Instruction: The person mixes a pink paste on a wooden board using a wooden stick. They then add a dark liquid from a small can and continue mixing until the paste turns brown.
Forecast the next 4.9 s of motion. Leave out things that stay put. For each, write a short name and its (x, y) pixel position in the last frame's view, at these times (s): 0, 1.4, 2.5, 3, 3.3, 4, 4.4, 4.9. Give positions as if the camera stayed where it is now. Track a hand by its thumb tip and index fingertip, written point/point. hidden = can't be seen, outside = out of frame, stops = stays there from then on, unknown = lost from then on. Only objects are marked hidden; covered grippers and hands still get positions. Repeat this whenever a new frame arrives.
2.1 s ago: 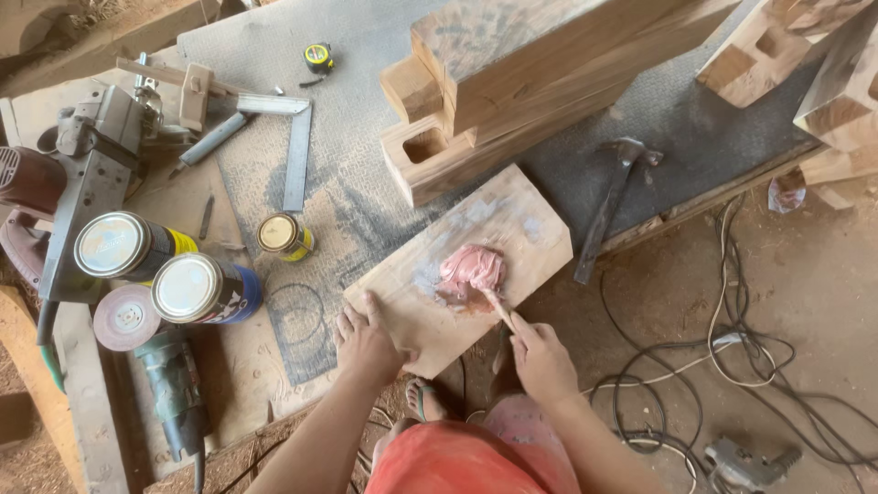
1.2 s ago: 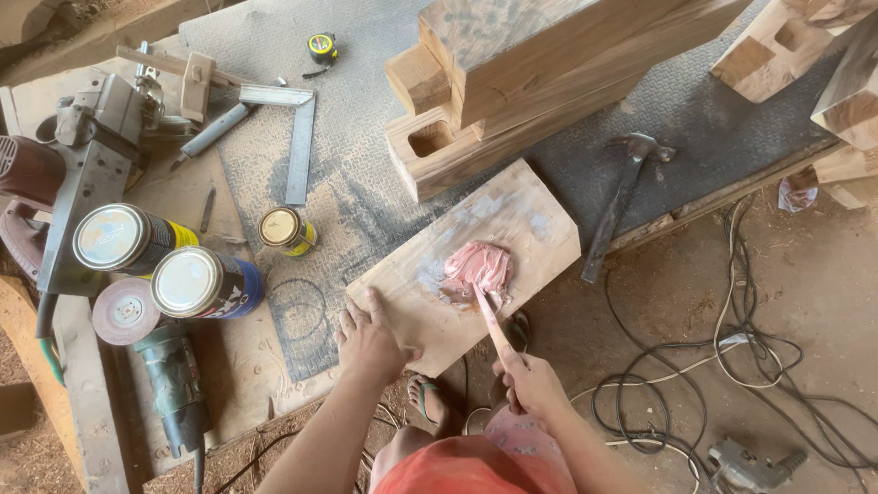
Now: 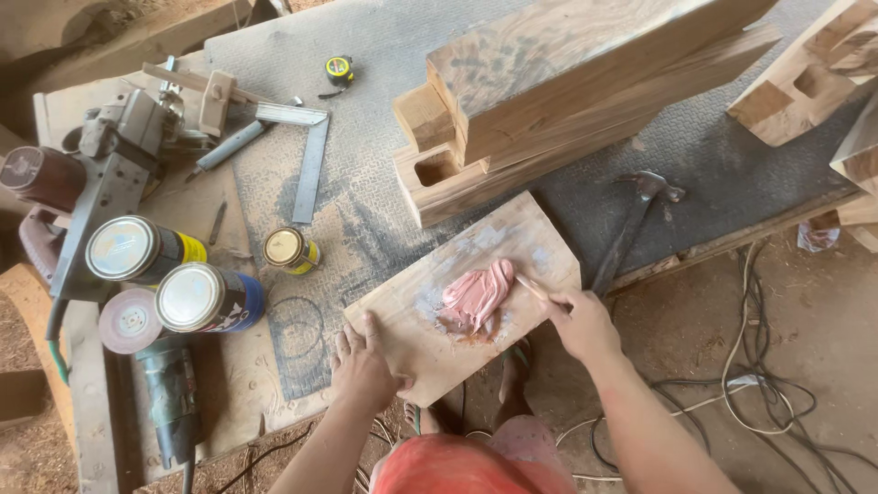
wooden mixing stick: (536, 291) (530, 324) (522, 301) (533, 309) (515, 294) (503, 313) (513, 297) (511, 307)
right hand: (544, 305)/(553, 297) (551, 342)/(552, 333) (542, 309)/(541, 300) (565, 321)/(553, 311) (531, 301)/(521, 297) (514, 317)/(505, 318) (525, 301)/(516, 301) (534, 309)/(524, 309)

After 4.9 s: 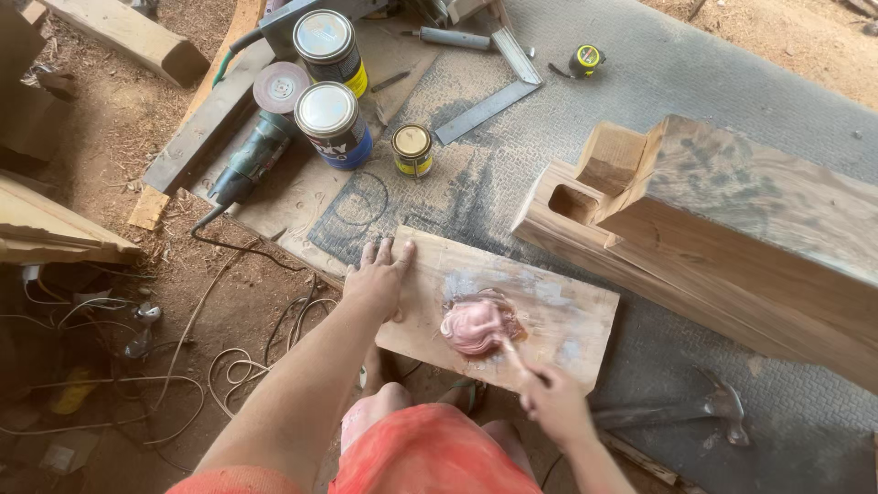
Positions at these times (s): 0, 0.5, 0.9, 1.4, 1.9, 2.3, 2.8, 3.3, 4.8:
wooden mixing stick: (514, 358) (543, 364) (544, 348) (536, 353) (481, 390) (423, 366) (468, 375) (466, 363) (493, 396)
left hand: (394, 323)/(412, 240) (395, 324)/(414, 241) (394, 323)/(411, 240) (391, 323)/(408, 239) (387, 325)/(407, 240) (374, 316)/(411, 241) (375, 320)/(410, 244) (376, 314)/(408, 240) (372, 308)/(423, 246)
right hand: (529, 380)/(522, 371) (556, 380)/(547, 376) (562, 362)/(557, 355) (550, 364)/(546, 353) (482, 407)/(474, 403) (425, 379)/(418, 378) (460, 410)/(445, 403) (466, 392)/(458, 414) (483, 428)/(503, 408)

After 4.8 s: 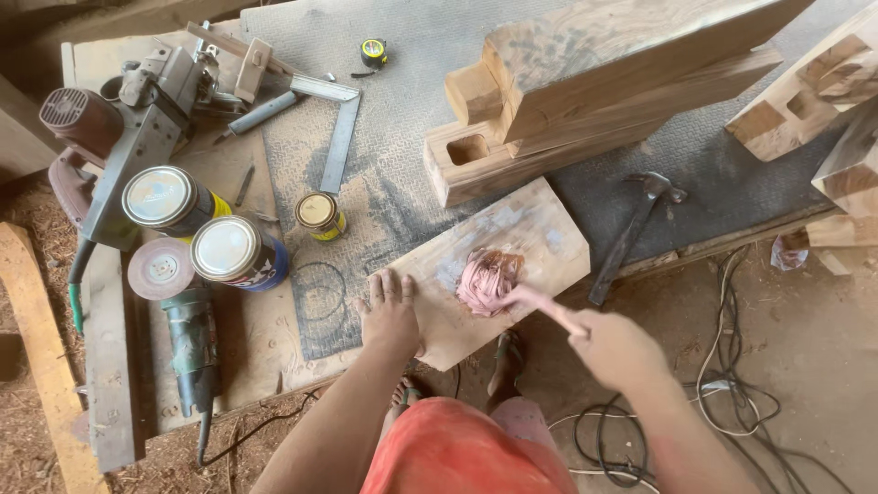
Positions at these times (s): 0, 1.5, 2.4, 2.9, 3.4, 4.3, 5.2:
wooden mixing stick: (554, 312) (516, 326) (514, 315) (488, 335) (522, 312) (514, 270) (545, 246)
left hand: (415, 349)/(406, 271) (416, 355)/(402, 277) (421, 352)/(407, 272) (421, 352)/(406, 272) (419, 356)/(406, 278) (442, 342)/(409, 271) (447, 341)/(409, 271)
right hand: (571, 335)/(566, 312) (524, 343)/(529, 340) (531, 340)/(524, 315) (498, 358)/(500, 345) (529, 328)/(534, 321) (537, 291)/(521, 270) (565, 273)/(553, 263)

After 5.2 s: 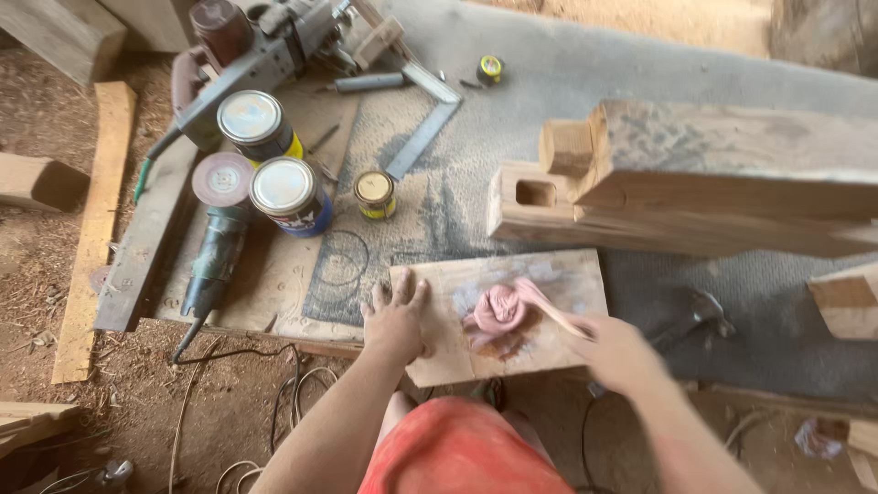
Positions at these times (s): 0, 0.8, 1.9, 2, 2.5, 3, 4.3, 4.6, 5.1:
wooden mixing stick: (560, 317) (555, 355) (553, 333) (556, 341) (532, 332) (505, 338) (503, 390) (480, 389) (488, 366)
left hand: (426, 358)/(424, 278) (422, 359)/(423, 277) (421, 356)/(423, 278) (423, 357)/(423, 279) (418, 357)/(422, 279) (419, 361)/(421, 282) (391, 359)/(421, 282) (383, 345)/(418, 283) (379, 332)/(421, 281)
right hand: (566, 351)/(560, 336) (580, 378)/(575, 354) (567, 348)/(549, 321) (566, 357)/(556, 333) (556, 355)/(537, 332) (531, 353)/(512, 336) (498, 405)/(506, 380) (473, 402)/(483, 379) (492, 392)/(483, 369)

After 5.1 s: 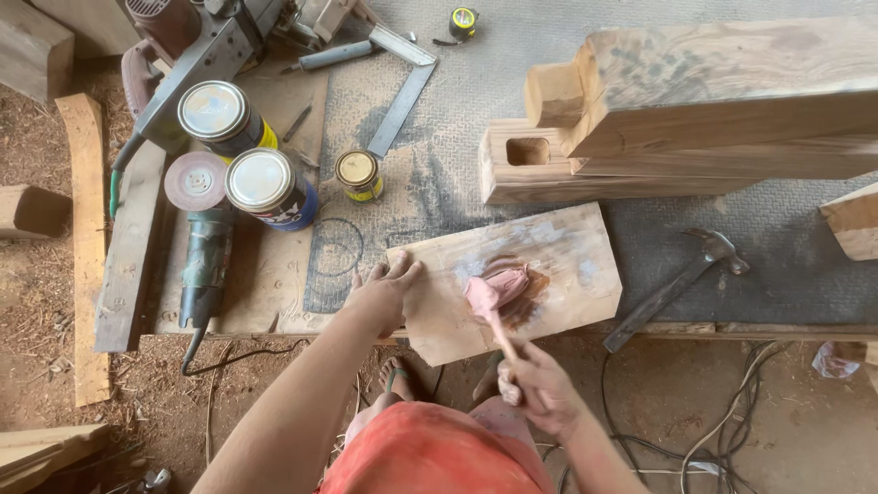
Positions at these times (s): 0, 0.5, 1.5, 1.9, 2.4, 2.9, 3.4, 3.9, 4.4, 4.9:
wooden mixing stick: (501, 335) (551, 320) (527, 324) (524, 337) (514, 347) (519, 330) (499, 340) (501, 341) (488, 341) (497, 377)
left hand: (386, 318)/(420, 261) (399, 315)/(417, 260) (384, 312)/(419, 260) (381, 308)/(420, 258) (376, 303)/(418, 256) (384, 309)/(416, 258) (393, 316)/(416, 257) (389, 312)/(416, 258) (393, 317)/(411, 262) (412, 321)/(372, 293)
right hand: (509, 360)/(496, 339) (562, 323)/(554, 335) (539, 348)/(540, 352) (531, 354)/(542, 357) (518, 361)/(528, 365) (524, 358)/(532, 333) (495, 369)/(503, 346) (501, 370)/(513, 346) (501, 365)/(486, 383) (518, 406)/(500, 409)

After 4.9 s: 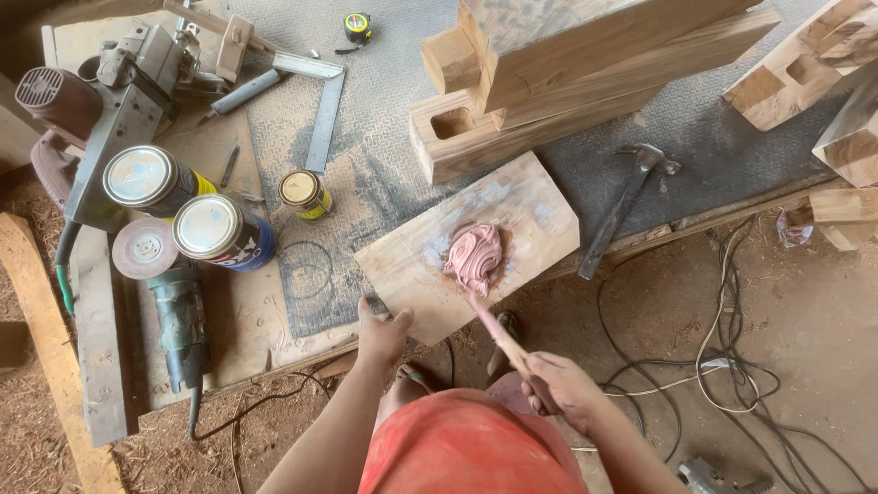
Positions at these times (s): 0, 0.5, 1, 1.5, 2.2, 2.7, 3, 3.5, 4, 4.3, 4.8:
wooden mixing stick: (502, 338) (551, 288) (560, 311) (596, 323) (569, 290) (580, 349) (590, 327) (578, 334) (555, 319) (580, 334) (570, 282)
wooden mixing board: (469, 247) (486, 246) (500, 242) (502, 243) (506, 244) (505, 247) (505, 249) (487, 246) stops
left hand: (407, 311)/(361, 300) (437, 290)/(437, 291) (473, 295)/(477, 297) (480, 297)/(476, 293) (491, 298)/(493, 300) (490, 300)/(497, 304) (484, 303)/(488, 309) (448, 299)/(444, 302) (453, 301)/(446, 305) (453, 302)/(445, 302) (467, 298)/(462, 300)
right hand: (530, 357)/(515, 366) (556, 331)/(558, 307) (545, 359)/(562, 329) (595, 369)/(587, 343) (548, 339)/(554, 321) (574, 388)/(567, 373) (592, 362)/(584, 346) (608, 364)/(597, 350) (580, 366)/(572, 329) (610, 369)/(593, 342) (573, 330)/(573, 305)

